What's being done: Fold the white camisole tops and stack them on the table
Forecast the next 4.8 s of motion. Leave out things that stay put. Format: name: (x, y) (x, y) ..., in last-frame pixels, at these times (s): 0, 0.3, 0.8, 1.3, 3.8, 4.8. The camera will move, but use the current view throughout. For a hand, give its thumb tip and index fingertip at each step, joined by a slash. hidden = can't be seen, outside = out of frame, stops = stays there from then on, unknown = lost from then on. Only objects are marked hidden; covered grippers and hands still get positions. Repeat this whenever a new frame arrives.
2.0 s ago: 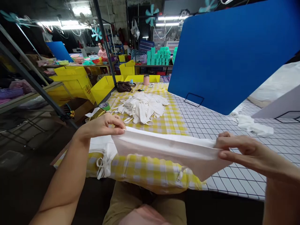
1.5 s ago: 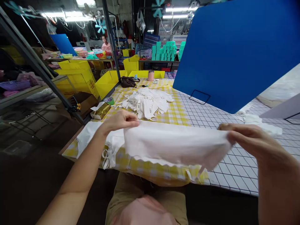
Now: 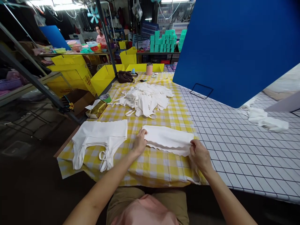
white camisole top: (169, 140) (170, 137) (168, 144) (170, 144) (187, 126) (162, 152)
left hand: (143, 138)/(147, 134) (138, 138)/(145, 130) (136, 147)/(143, 141) (138, 151)/(147, 147) unknown
right hand: (192, 145)/(189, 144) (205, 145)/(201, 144) (196, 158)/(195, 152) (202, 156)/(197, 153) (272, 136)/(258, 134) (187, 142)/(187, 143)

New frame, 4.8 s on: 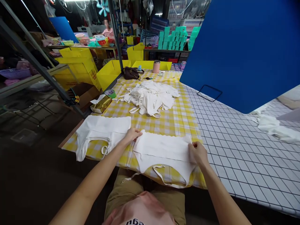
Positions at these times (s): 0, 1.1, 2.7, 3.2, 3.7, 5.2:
white camisole top: (164, 152) (189, 174) (162, 139) (161, 141) (163, 141) (162, 139)
left hand: (142, 134)/(141, 135) (132, 128)/(131, 130) (174, 147)/(177, 136) (185, 157)/(189, 147) (185, 160)/(188, 147) (174, 146)/(173, 147)

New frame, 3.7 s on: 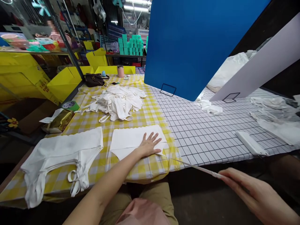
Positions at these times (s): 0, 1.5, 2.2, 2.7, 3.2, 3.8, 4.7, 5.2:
left hand: (161, 151)/(161, 139) (150, 143)/(149, 144) (149, 142)/(151, 142) (150, 141)/(151, 143) (150, 141)/(150, 143) (146, 142)/(151, 143) (128, 156)/(129, 144) (128, 157)/(129, 144)
right hand: (219, 179)/(225, 179) (162, 140)/(163, 141) (158, 142)/(152, 142) (155, 140)/(151, 142) (153, 141)/(149, 142) (171, 171)/(170, 164) (122, 208)/outside (140, 151)/(138, 150)

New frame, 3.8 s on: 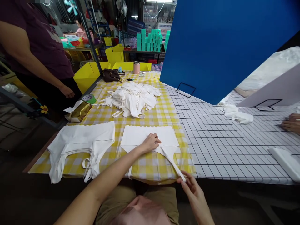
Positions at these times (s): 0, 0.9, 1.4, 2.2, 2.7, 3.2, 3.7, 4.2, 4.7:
white camisole top: (150, 139) (147, 141) (144, 140) (143, 139) (147, 138) (149, 139) (148, 138) (148, 139) (150, 139)
left hand: (157, 143)/(162, 144) (137, 153)/(139, 142) (137, 154)/(139, 142) (147, 145)/(149, 150) (147, 146)/(146, 151) (139, 146)/(140, 144) (144, 146)/(146, 144) (142, 145)/(143, 147) (136, 143)/(138, 146)
right hand: (182, 179)/(181, 171) (130, 207)/(131, 224) (154, 154)/(151, 152) (147, 135)/(146, 134) (149, 147)/(144, 145) (148, 147)/(144, 143) (144, 142)/(142, 142) (141, 144)/(141, 144) (144, 145)/(141, 147)

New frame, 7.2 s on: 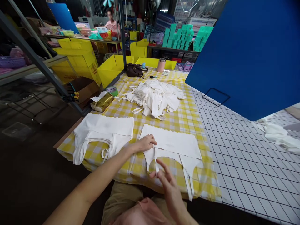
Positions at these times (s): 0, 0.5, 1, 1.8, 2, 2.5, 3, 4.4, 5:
white camisole top: (171, 144) (170, 144) (170, 145) (171, 154) (171, 153) (178, 159) (175, 163) (165, 144) (166, 144)
left hand: (151, 145)/(156, 146) (149, 132)/(150, 128) (147, 130)/(145, 129) (137, 154)/(143, 157) (136, 154)/(143, 154) (138, 148)/(143, 149) (141, 136)/(141, 134) (152, 140)/(153, 130) (145, 130)/(142, 128)
right hand: (159, 170)/(156, 160) (186, 157)/(184, 151) (193, 141)/(195, 142) (203, 172)/(198, 169) (208, 174)/(197, 165) (220, 172)/(212, 167) (212, 153)/(213, 160) (178, 144)/(178, 136) (190, 141)/(192, 144)

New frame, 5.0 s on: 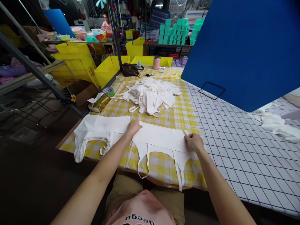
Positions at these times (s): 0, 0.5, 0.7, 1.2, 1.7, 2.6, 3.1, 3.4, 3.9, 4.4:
white camisole top: (162, 139) (163, 140) (167, 135) (184, 101) (184, 108) (55, 140) (96, 127) (101, 126) stops
white camisole top: hidden hidden hidden hidden hidden hidden (147, 97) (147, 97) (146, 98) (140, 125)
left hand: (141, 127)/(139, 125) (142, 125)/(143, 124) (145, 118)/(143, 119) (140, 80)/(135, 83) (130, 74)/(128, 77) (47, 116)/(51, 118) (83, 116)/(84, 119) (88, 116)/(89, 117) (95, 116)/(94, 111) (142, 123)/(144, 124)

